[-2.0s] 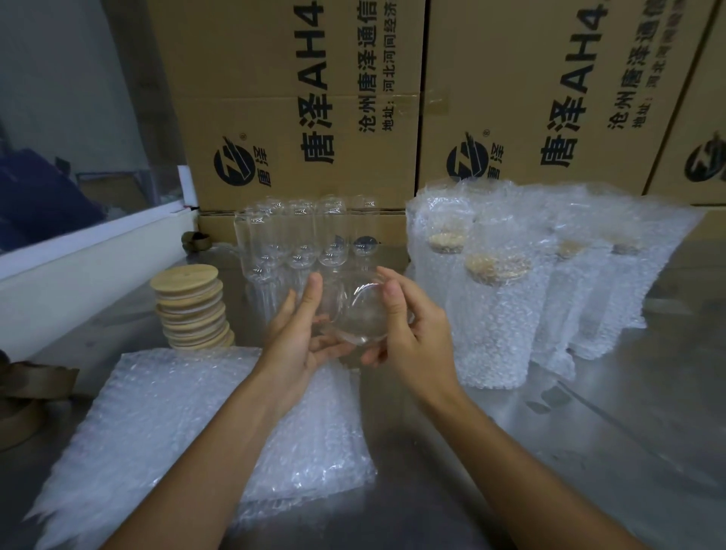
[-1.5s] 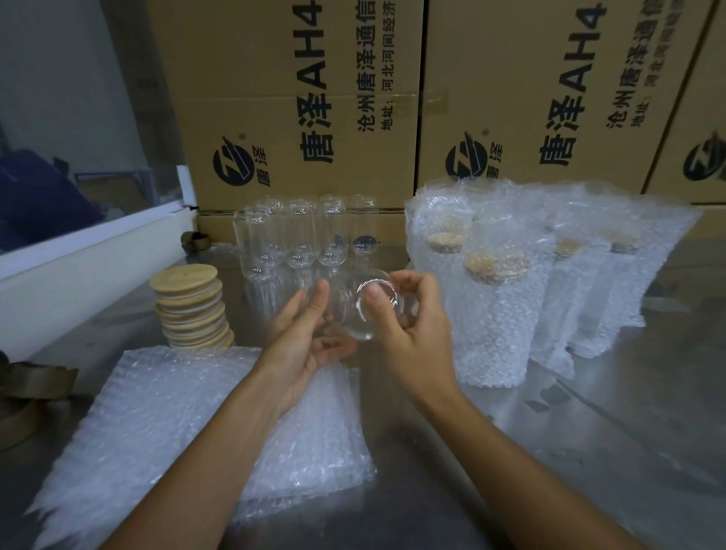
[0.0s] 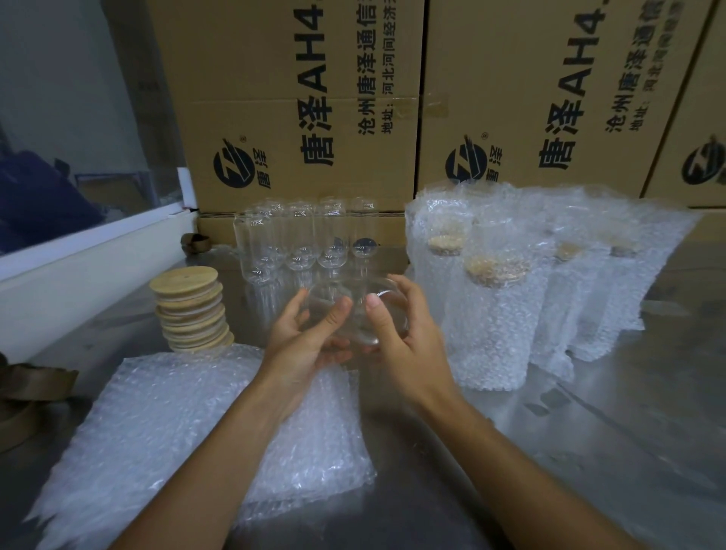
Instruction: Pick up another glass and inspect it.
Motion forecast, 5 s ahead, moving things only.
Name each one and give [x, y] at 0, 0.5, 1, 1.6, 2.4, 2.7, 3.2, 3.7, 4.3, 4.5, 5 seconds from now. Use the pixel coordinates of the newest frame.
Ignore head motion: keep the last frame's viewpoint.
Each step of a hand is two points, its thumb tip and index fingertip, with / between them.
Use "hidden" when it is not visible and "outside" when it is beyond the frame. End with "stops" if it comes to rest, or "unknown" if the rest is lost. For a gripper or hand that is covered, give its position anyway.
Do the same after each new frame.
clear drinking glass: [356, 308] [354, 301] [343, 290] [376, 301] [370, 315] [373, 323] [366, 319] [351, 328] [351, 327] [352, 326] [368, 320]
left hand: [351, 304]/[312, 283] [354, 305]/[324, 282] [361, 319]/[327, 273] [377, 350]/[357, 271] [368, 299]/[362, 264] [346, 288]/[381, 284] [368, 290]/[347, 255] [353, 291]/[346, 267] [347, 283]/[340, 263] [350, 283]/[347, 272] [343, 278]/[339, 263]
right hand: [370, 296]/[384, 271] [398, 291]/[388, 280] [369, 310]/[363, 276] [391, 277]/[413, 227] [394, 270]/[394, 250] [413, 275]/[361, 285] [377, 274]/[383, 255] [386, 285]/[356, 276] [386, 288]/[348, 288] [385, 287]/[347, 292] [340, 318]/[374, 266]

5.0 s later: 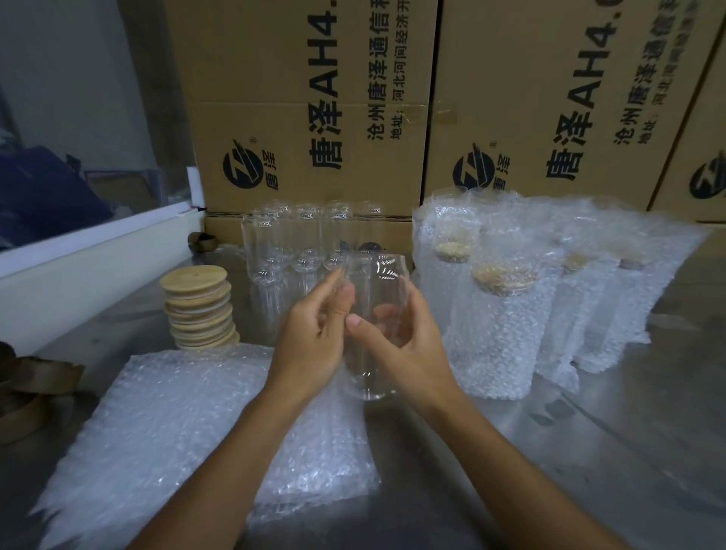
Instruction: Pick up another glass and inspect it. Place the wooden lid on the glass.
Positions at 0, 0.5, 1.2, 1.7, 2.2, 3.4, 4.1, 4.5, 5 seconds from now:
clear drinking glass: [375, 324] [386, 328] [381, 326] [377, 324] [377, 324] [352, 290] [346, 315] [352, 316] [357, 314]
round wooden lid: [193, 279] [193, 279] [196, 279] [293, 268] [368, 284] [421, 279] [396, 305] [412, 310] [413, 308]
left hand: [352, 282]/[347, 266] [290, 288]/[275, 275] [231, 285]/[191, 270] [322, 286]/[281, 248] [382, 303]/[348, 246] [368, 315]/[338, 245] [382, 354]/[374, 270] [369, 355]/[391, 274] [381, 351]/[391, 269]
right hand: [347, 321]/[383, 271] [358, 334]/[407, 279] [353, 332]/[407, 278] [368, 306]/[406, 258] [380, 300]/[371, 279] [411, 284]/[421, 280] [395, 298]/[378, 264] [422, 280]/[397, 274] [422, 282]/[396, 269]

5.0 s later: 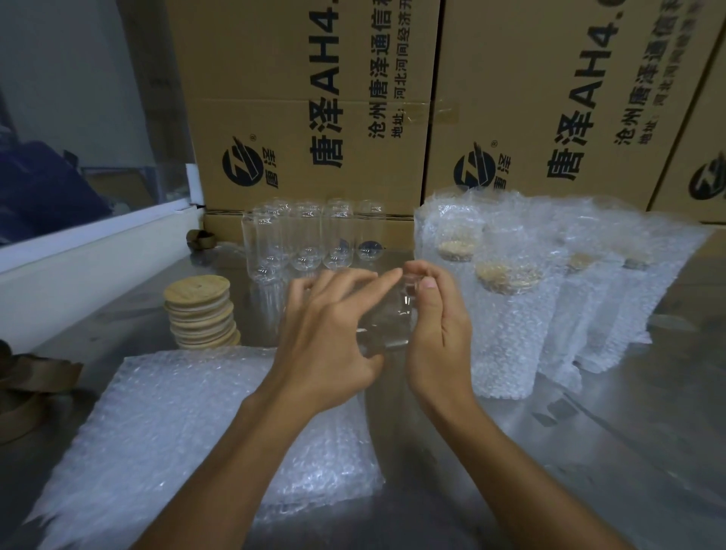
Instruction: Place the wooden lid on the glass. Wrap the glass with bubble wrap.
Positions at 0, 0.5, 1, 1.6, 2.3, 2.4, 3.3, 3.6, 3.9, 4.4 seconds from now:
clear drinking glass: [361, 312] [381, 300] [403, 324] [408, 313] stops
round wooden lid: [417, 306] [409, 263] [408, 272] [412, 265] stops
bubble wrap pouch: [220, 416] [220, 416] [220, 416] [230, 406] [303, 315] [306, 304] [321, 336] [333, 337] [323, 332] [327, 315]
left hand: [384, 350]/[396, 267] [390, 336]/[373, 253] [346, 335]/[312, 339] [315, 333]/[300, 350] [362, 308]/[353, 321] [361, 313]/[354, 325] [340, 333]/[337, 327] [319, 314]/[323, 307] [358, 341]/[351, 343] [291, 291]/[300, 290]
right hand: [427, 281]/[400, 267] [352, 313]/[387, 272] [365, 308]/[435, 269] [383, 311]/[385, 286] [347, 321]/[323, 331] [344, 329]/[333, 349] [355, 344]/[354, 373] [367, 346]/[357, 365] [357, 344]/[363, 372] [369, 323]/[388, 354]

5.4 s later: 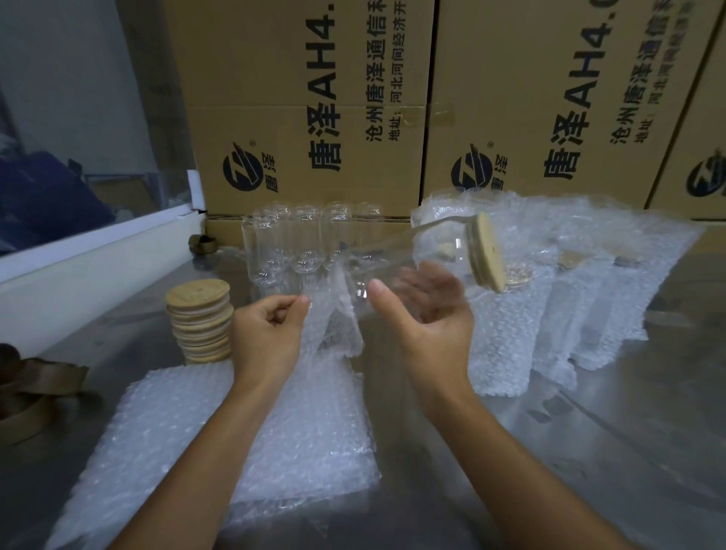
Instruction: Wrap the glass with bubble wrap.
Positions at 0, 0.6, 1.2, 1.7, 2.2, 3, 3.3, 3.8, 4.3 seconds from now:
clear drinking glass: [415, 268] [379, 298] [362, 312] [350, 343] [353, 348] [370, 323] [378, 316] stops
round wooden lid: [488, 252] [445, 277] [394, 303] [366, 361] [364, 375] [395, 328] [400, 306] [396, 292] [386, 268]
bubble wrap pouch: [326, 318] [322, 323] [323, 326] [330, 329] [336, 330] [347, 316] [363, 318] [379, 315] [379, 312]
left hand: [306, 293]/[308, 299] [305, 292]/[309, 295] [319, 295]/[323, 300] [325, 302]/[331, 310] [345, 308]/[346, 312] [328, 319]/[323, 334] [343, 317]/[343, 334] [345, 297]/[355, 310] [333, 271]/[345, 287]
right hand: [366, 287]/[401, 269] [343, 325]/[363, 299] [335, 338]/[351, 310] [329, 375]/[349, 312] [322, 398]/[337, 306] [363, 318]/[369, 319] [386, 294]/[376, 306] [386, 281]/[393, 280] [389, 266]/[411, 246]

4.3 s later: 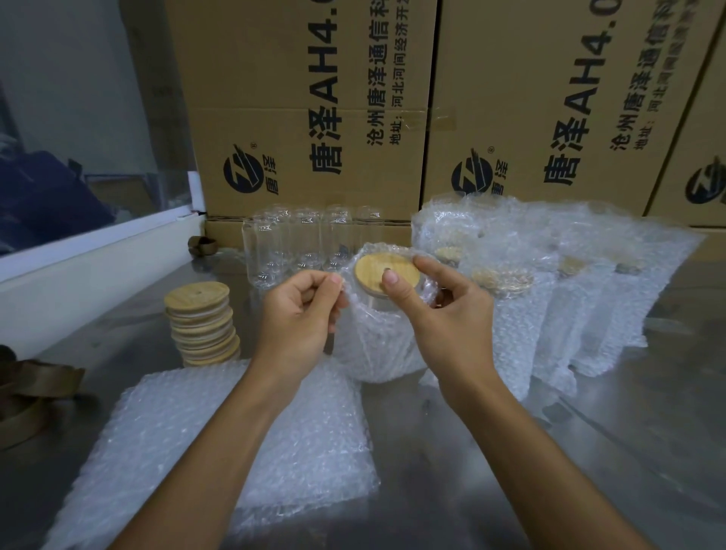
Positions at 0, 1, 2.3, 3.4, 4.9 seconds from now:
clear drinking glass: [381, 319] [386, 331] [386, 334] [378, 316] [383, 340]
round wooden lid: [387, 273] [390, 281] [388, 277] [393, 293] [378, 280]
bubble wrap pouch: [380, 318] [384, 326] [388, 329] [381, 314] [383, 334]
left hand: [334, 275]/[346, 291] [337, 303]/[333, 312] [352, 252]/[353, 250] [421, 348]/[391, 263] [406, 340]/[369, 273]
right hand: [390, 271]/[412, 251] [425, 268]/[422, 258] [423, 286]/[414, 270] [402, 280]/[405, 275] [407, 284]/[406, 280]

